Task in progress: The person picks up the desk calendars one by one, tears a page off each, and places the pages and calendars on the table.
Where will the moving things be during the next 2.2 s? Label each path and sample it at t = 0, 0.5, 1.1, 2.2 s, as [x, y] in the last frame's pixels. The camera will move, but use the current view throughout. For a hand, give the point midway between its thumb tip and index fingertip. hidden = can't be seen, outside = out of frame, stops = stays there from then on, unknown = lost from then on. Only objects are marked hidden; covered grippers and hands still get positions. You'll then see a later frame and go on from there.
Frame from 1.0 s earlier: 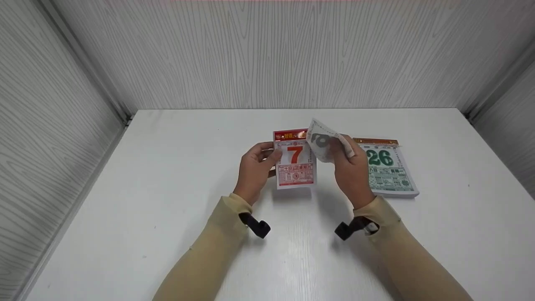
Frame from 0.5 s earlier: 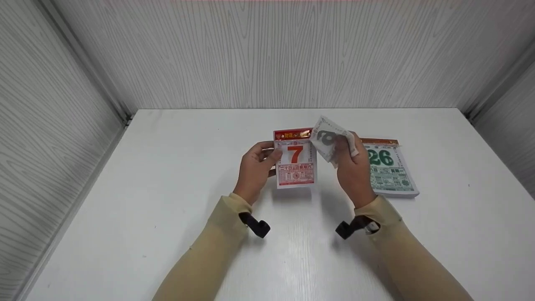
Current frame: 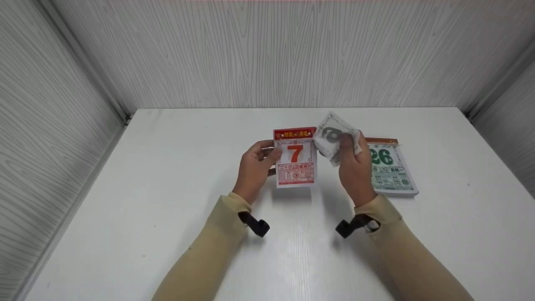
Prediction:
calendar page with black 6: [335, 138] [341, 137] [347, 135] [331, 145]
right hand: [337, 128] [345, 126] [351, 123] [332, 135]

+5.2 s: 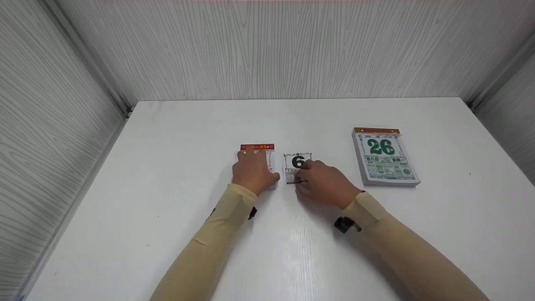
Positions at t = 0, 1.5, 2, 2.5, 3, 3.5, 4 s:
small red tear-off calendar: [257, 167] [232, 166] stops
calendar page with black 6: [298, 168] [273, 167] stops
large green tear-off calendar: [385, 156] [385, 156] [385, 156] [385, 156] [384, 155] [380, 149] [368, 132]
left hand: [268, 163] [284, 140] [317, 142] [339, 151] [346, 161] [342, 158] [325, 137]
right hand: [294, 179] [298, 153] [362, 134] [397, 150] [393, 150] [393, 129] [382, 109]

